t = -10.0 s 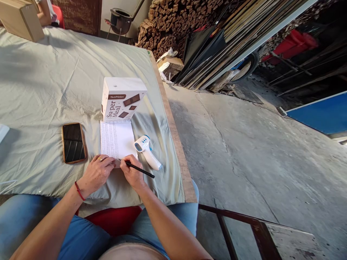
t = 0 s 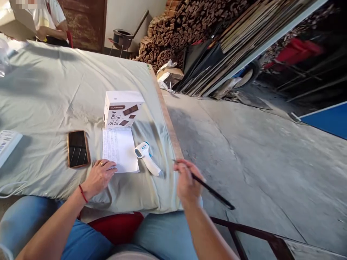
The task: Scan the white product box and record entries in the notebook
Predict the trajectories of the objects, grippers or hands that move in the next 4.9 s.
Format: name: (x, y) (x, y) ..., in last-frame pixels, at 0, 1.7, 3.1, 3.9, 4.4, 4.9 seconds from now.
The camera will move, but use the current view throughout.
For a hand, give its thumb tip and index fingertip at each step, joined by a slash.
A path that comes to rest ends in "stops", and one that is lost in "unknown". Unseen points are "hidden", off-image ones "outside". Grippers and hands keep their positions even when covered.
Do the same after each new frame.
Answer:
black pen: (206, 186) (117, 164) (117, 164) (117, 164) (119, 165) (154, 167)
white and blue handheld scanner: (147, 157) (129, 119) (132, 131) (147, 151) (149, 154) (149, 154)
right hand: (180, 163)/(174, 162) (121, 124)/(122, 126) (122, 136)/(124, 141) (144, 157)/(147, 152) (124, 156)/(117, 156) (134, 160)/(133, 160)

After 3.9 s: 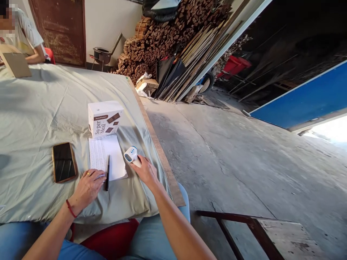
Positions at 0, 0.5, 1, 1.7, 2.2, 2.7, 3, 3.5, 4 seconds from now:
black pen: (107, 173) (109, 174) (139, 172) (128, 178) stops
right hand: (132, 164)/(135, 158) (113, 164)/(107, 166) (121, 167)/(121, 168) (113, 176)/(113, 178) (113, 176)/(113, 179) (114, 175)/(114, 178) stops

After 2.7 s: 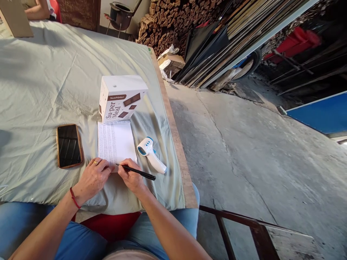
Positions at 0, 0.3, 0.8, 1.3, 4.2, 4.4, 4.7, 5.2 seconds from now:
black pen: (137, 171) (137, 171) (137, 171) (138, 171) (120, 175) stops
white and blue handheld scanner: (151, 155) (151, 155) (151, 155) (151, 155) (145, 147) (145, 145) (155, 150) (155, 137)
right hand: (122, 166)/(121, 169) (121, 166)/(121, 170) (122, 166)/(122, 170) (123, 165)/(123, 169) (144, 154)/(148, 144) (144, 152)/(147, 145) (150, 156)/(154, 149) (147, 139)/(149, 139)

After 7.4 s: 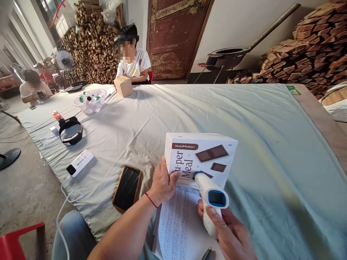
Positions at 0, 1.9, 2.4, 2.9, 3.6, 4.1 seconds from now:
black pen: (207, 254) (207, 254) (207, 254) outside outside outside
white and blue handheld scanner: (211, 201) outside outside stops
right hand: (204, 204)/(199, 207) outside/(240, 256) outside/(208, 243) outside outside outside

